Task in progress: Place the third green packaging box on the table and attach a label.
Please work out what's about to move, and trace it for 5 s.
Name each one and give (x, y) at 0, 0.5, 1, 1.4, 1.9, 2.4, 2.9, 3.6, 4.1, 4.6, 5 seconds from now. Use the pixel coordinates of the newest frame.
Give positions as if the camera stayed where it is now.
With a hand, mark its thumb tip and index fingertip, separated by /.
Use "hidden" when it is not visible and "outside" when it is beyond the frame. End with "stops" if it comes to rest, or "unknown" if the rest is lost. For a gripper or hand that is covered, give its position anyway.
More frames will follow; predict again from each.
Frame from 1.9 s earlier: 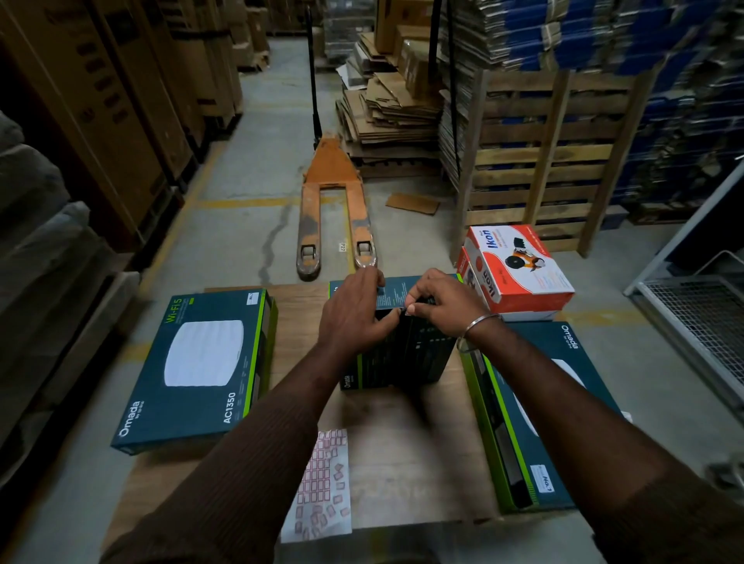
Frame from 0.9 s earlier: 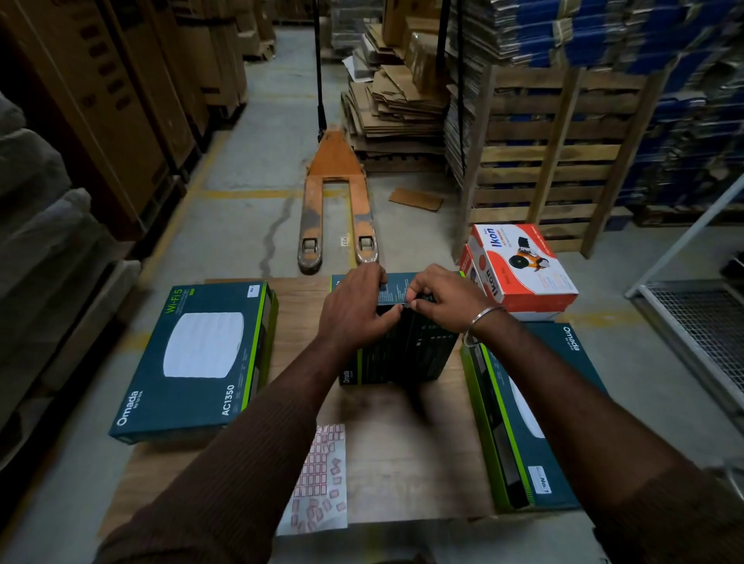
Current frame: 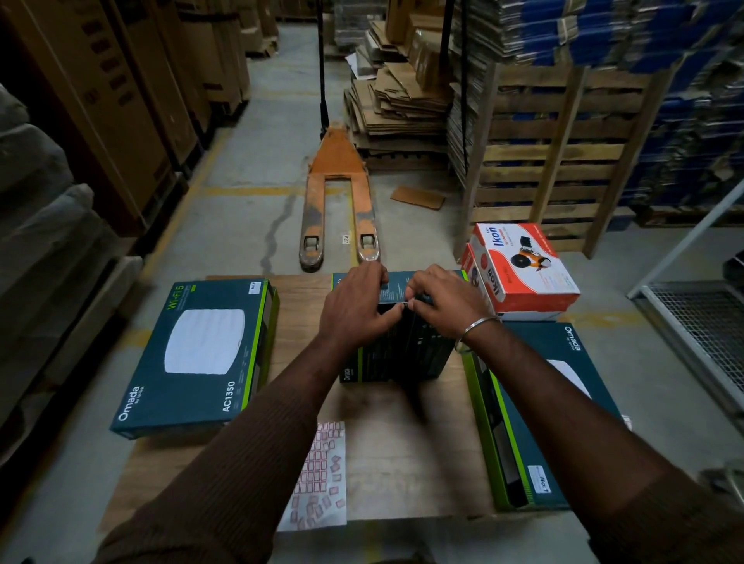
left hand: (403, 303)/(383, 282) (403, 303)/(383, 282) (403, 302)/(383, 281) (404, 303)/(384, 283) (402, 303)/(384, 283) (404, 304)/(384, 283) (406, 304)/(385, 284) (405, 304)/(385, 285) (406, 303)/(384, 284) (405, 304)/(385, 285) (402, 306)/(391, 266)
right hand: (411, 302)/(409, 296) (410, 304)/(410, 279) (408, 294)/(412, 275) (409, 288)/(414, 274) (408, 293)/(417, 277) (408, 303)/(417, 279) (408, 292)/(420, 276) (403, 295)/(415, 278) (405, 296)/(415, 281) (406, 299)/(417, 282) (423, 295)/(426, 281)

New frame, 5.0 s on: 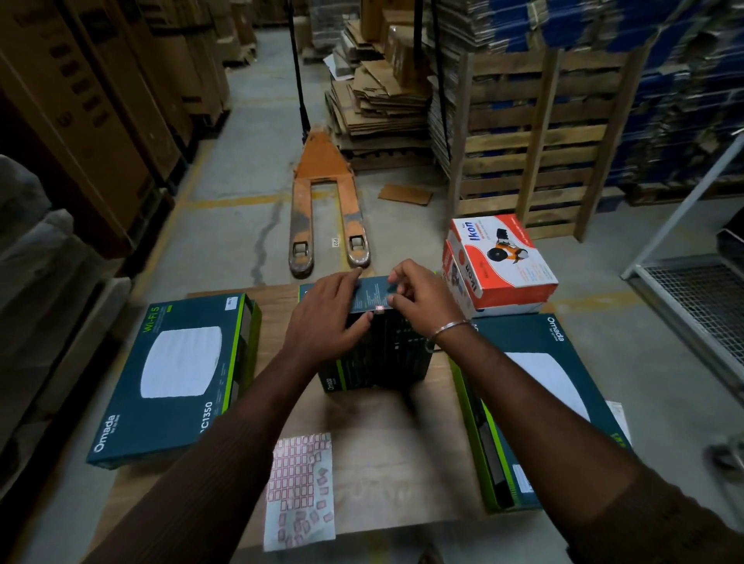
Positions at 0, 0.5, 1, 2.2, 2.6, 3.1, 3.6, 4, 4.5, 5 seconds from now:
green Omada PoE switch box: (374, 336) (373, 329) (378, 316) (350, 354) (360, 366) (371, 356) (368, 350) (382, 360) (375, 385) (402, 406)
left hand: (370, 312)/(357, 271) (439, 315)/(446, 281) (361, 312)/(347, 287) (366, 381)/(318, 373) (336, 408)/(329, 382) (338, 394)/(336, 374) (349, 394)/(326, 399) (350, 399)/(327, 396) (349, 442)/(327, 410) (376, 480)/(341, 431)
right hand: (392, 299)/(393, 285) (437, 336)/(441, 313) (432, 342)/(437, 290) (376, 466)/(371, 400) (416, 392)/(425, 369) (412, 406)/(431, 379) (402, 390)/(421, 371) (423, 370)/(433, 355) (437, 416)/(442, 392) (482, 446)/(491, 411)

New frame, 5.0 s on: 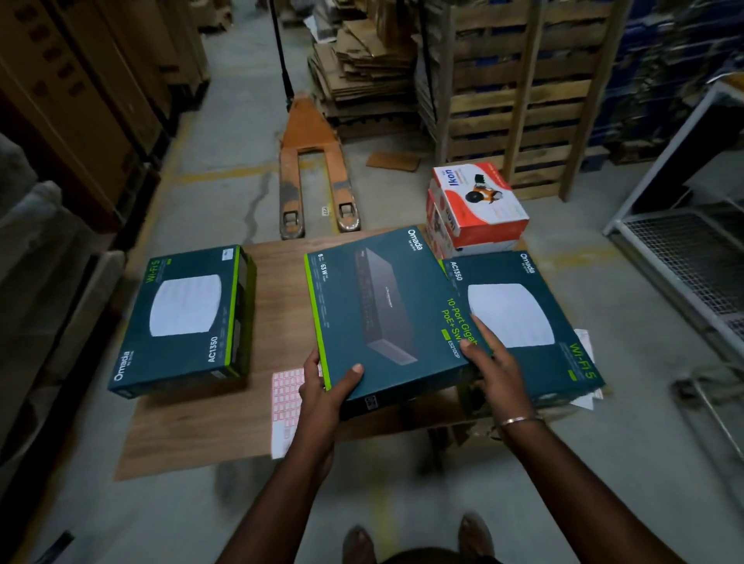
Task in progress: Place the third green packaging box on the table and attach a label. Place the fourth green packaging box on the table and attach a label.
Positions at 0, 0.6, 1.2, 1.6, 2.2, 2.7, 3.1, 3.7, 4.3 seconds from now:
green Omada PoE switch box: (387, 314) (518, 318) (512, 323) (511, 320) (506, 312) (506, 311) (516, 313) (532, 312) (532, 312)
left hand: (366, 370)/(336, 342) (535, 379)/(496, 346) (550, 387)/(501, 350) (544, 408)/(504, 353) (528, 393)/(486, 366) (532, 391)/(494, 366) (519, 386)/(473, 359) (397, 397)/(388, 379) (139, 375)/(119, 370)
right hand: (456, 343)/(464, 316) (642, 365)/(641, 335) (621, 364)/(612, 340) (629, 362)/(610, 342) (622, 357)/(605, 339) (617, 357)/(601, 341) (631, 351)/(629, 333) (448, 367)/(436, 366) (234, 384)/(243, 374)

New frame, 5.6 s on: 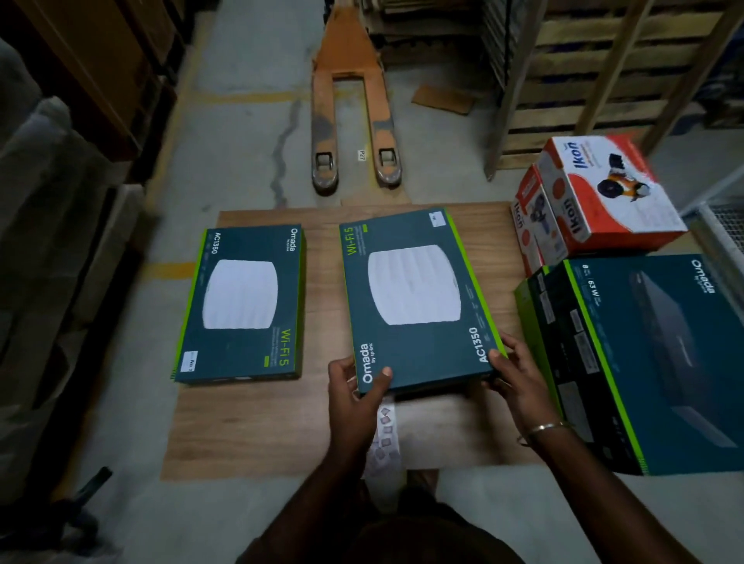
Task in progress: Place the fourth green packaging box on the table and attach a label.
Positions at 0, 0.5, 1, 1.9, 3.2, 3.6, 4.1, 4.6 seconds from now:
green Omada Wi-Fi AC1350 box: (418, 297) (442, 312) (435, 316) (435, 319) (460, 284) (463, 284) (456, 296) (461, 301)
left hand: (387, 372)/(364, 362) (419, 385)/(399, 369) (387, 381)/(370, 368) (412, 304)/(404, 297) (394, 250)/(402, 239) (436, 245)/(402, 224) (468, 220)/(401, 190) (526, 344)/(474, 257)
right hand: (486, 348)/(491, 337) (495, 370)/(499, 357) (479, 382)/(499, 353) (456, 299)/(477, 291) (581, 228)/(569, 207) (559, 235)/(558, 215) (522, 343)/(542, 302) (562, 297)/(553, 273)

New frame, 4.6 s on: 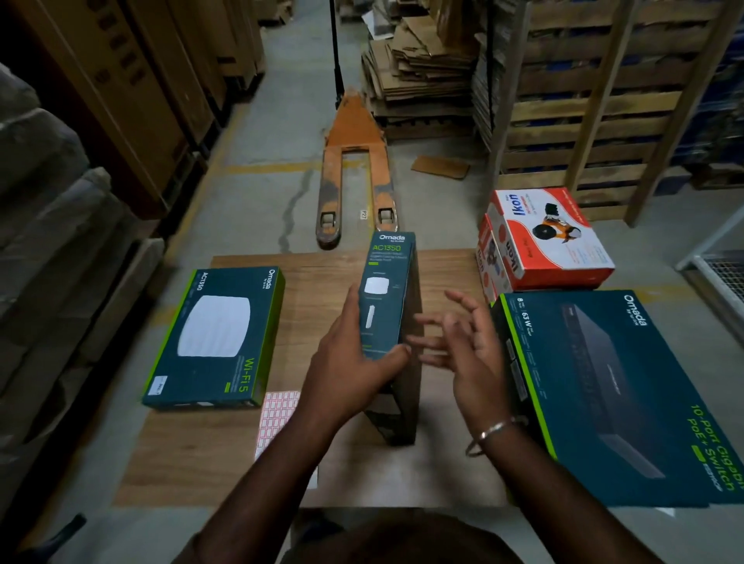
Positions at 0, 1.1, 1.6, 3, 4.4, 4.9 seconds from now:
green Omada Wi-Fi AC1350 box: (389, 326) (410, 312) (404, 315) (362, 333) stops
sheet of red and white labels: (279, 428) (279, 428) (279, 428) (258, 485) (75, 502) (51, 503)
left hand: (410, 350)/(373, 277) (385, 305)/(373, 243) (362, 327)/(317, 250) (243, 520)/(249, 522) (134, 492)/(152, 493) (125, 496)/(131, 501)
right hand: (448, 311)/(447, 293) (479, 240)/(468, 245) (478, 273)/(472, 261) (277, 542)/(284, 500) (146, 491)/(149, 486) (135, 492)/(141, 485)

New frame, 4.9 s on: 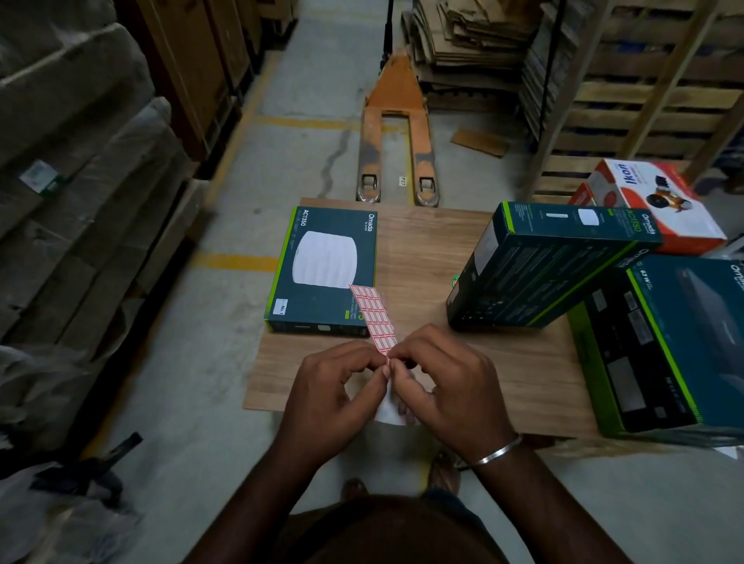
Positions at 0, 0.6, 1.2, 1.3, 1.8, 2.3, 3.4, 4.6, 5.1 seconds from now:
sheet of red and white labels: (384, 349) (386, 349) (387, 349) (387, 350) (384, 346) (380, 341) (385, 356) (394, 368) (400, 377)
left hand: (385, 365)/(394, 369) (386, 370)/(394, 370) (386, 370)/(396, 366) (385, 370)/(393, 368) (383, 377)/(393, 376) (376, 371)/(388, 362) (375, 377)/(383, 377) (376, 381)/(387, 384) (377, 379)/(384, 385)
right hand: (397, 362)/(396, 358) (400, 364)/(396, 361) (404, 369)/(399, 361) (402, 372)/(400, 365) (394, 373)/(395, 369) (393, 369)/(389, 360) (396, 365)/(390, 364) (410, 363)/(397, 365) (429, 366)/(419, 361)

